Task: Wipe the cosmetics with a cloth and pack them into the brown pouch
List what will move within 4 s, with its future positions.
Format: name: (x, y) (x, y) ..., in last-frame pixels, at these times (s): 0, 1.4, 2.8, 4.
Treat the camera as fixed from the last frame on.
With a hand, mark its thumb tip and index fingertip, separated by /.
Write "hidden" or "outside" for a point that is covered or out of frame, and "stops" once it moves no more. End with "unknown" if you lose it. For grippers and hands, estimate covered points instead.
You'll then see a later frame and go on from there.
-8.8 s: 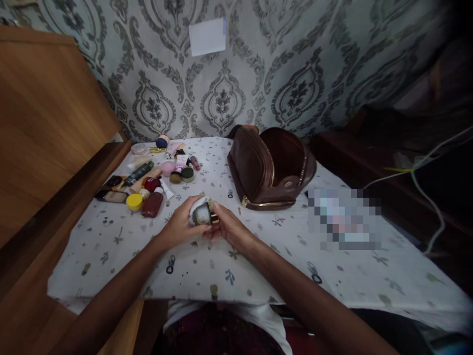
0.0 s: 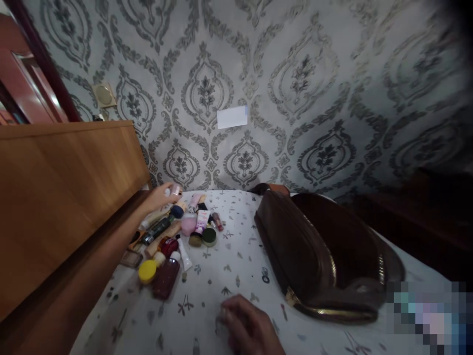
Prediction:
white cloth: hidden (213, 328) hidden (215, 308)
round pink compact: (174, 190) (228, 328) (237, 309) (234, 302)
left hand: (179, 198)/(175, 188) (220, 285)/(227, 273) unknown
right hand: (225, 306)/(219, 303) outside/(230, 303) (228, 326)/(240, 284) (228, 328)/(237, 278)

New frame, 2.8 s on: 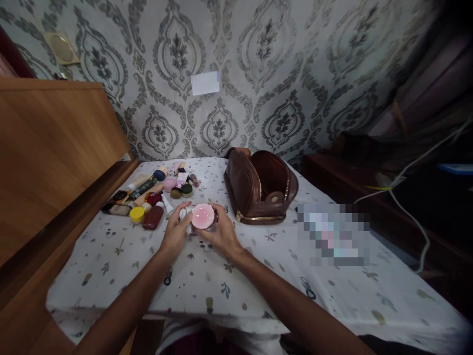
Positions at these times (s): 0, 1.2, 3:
right hand: (197, 226)/(206, 205) (197, 228)/(206, 204) (204, 213)/(207, 213)

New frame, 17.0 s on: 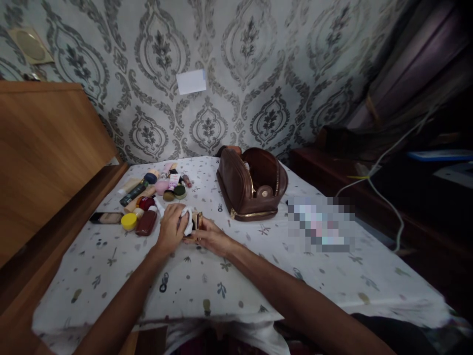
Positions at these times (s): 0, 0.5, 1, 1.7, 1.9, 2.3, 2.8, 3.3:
white cloth: (187, 221) (183, 215) (186, 218) (185, 223) (175, 215) (185, 214) (195, 223) (182, 215)
square gold compact with black center: (197, 226) (193, 223) (200, 213) (202, 211) (193, 214) (199, 222) (209, 209) (199, 218)
left hand: (187, 213)/(191, 212) (183, 210)/(186, 211) (186, 212)/(186, 218) (191, 212)/(191, 215) (185, 211)/(183, 211) (193, 214)/(191, 209) (195, 218)/(197, 210) (181, 217)/(186, 204)
right hand: (190, 234)/(188, 221) (192, 229)/(190, 215) (202, 214)/(203, 206) (208, 205)/(200, 203) (195, 221)/(198, 215) (198, 221)/(201, 214) (217, 200)/(212, 204) (196, 224)/(201, 207)

